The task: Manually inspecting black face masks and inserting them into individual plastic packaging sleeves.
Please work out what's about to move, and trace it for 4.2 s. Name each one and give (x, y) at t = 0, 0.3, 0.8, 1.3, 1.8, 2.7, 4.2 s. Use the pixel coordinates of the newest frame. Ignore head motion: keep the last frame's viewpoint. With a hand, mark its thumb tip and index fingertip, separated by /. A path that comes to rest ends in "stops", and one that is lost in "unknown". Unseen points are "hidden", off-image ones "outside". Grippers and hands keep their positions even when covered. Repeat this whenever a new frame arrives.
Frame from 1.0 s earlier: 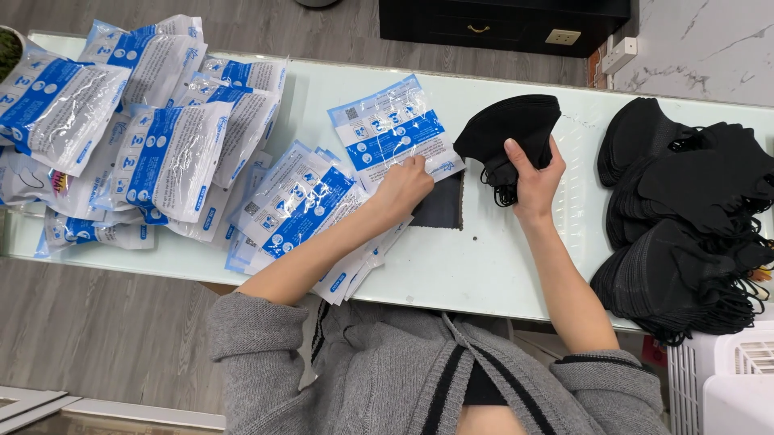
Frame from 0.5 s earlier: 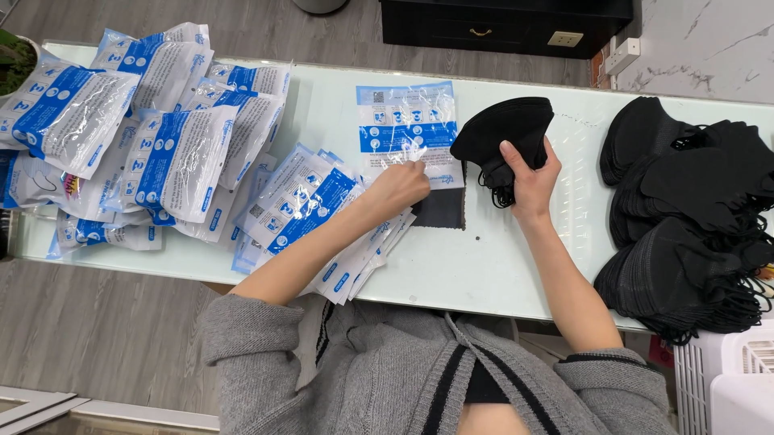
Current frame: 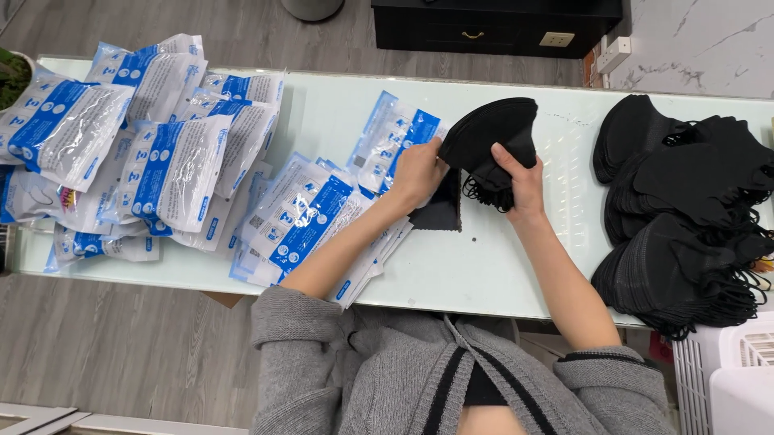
blue and white plastic packaging sleeve: (399, 145) (411, 148) (418, 145) (420, 143) (423, 147) (451, 120) (498, 188)
stack of black face masks: (491, 143) (495, 146) (494, 154) (501, 147) (485, 172) (488, 180) hidden
left hand: (439, 161)/(436, 161) (444, 151)/(444, 154) (467, 149)/(465, 158) (469, 143)/(465, 153) (476, 146)/(469, 158) (483, 155)/(478, 155) (467, 164)/(487, 155)
right hand: (487, 143)/(495, 135) (495, 145)/(505, 138) (480, 151)/(492, 146) (489, 151)/(505, 134) (479, 160)/(483, 159) (479, 166)/(492, 154) (498, 187)/(486, 194)

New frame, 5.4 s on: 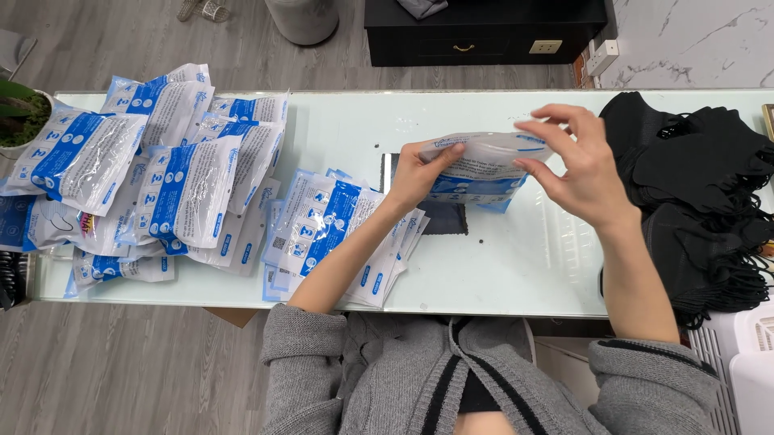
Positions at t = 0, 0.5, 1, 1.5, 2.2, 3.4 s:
blue and white plastic packaging sleeve: (481, 172) (478, 179) (479, 183) (483, 187) (465, 147) (165, 176)
left hand: (464, 148)/(468, 140) (448, 152)/(453, 149) (467, 164)/(472, 153) (479, 166)/(480, 163) (511, 212)/(495, 144) (145, 231)/(134, 165)
right hand: (516, 157)/(519, 125) (526, 146)/(530, 153) (513, 147)/(512, 156) (527, 163)/(507, 165) (497, 149)/(502, 153) (511, 180)/(505, 179)

